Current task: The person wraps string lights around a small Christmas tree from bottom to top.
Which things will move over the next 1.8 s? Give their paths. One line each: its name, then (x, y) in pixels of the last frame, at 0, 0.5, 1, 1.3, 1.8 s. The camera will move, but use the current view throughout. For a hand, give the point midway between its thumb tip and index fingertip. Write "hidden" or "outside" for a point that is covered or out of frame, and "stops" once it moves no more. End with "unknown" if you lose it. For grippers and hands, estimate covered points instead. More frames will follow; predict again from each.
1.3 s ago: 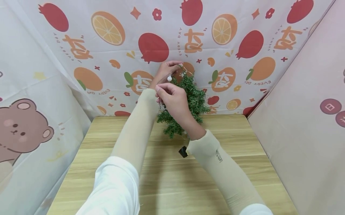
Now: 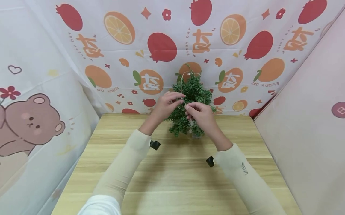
string lights with small white bulbs: (183, 99) (190, 104) (194, 98) (195, 95) (195, 94)
right hand: (176, 107) (190, 107) (203, 90) (205, 83) (204, 83)

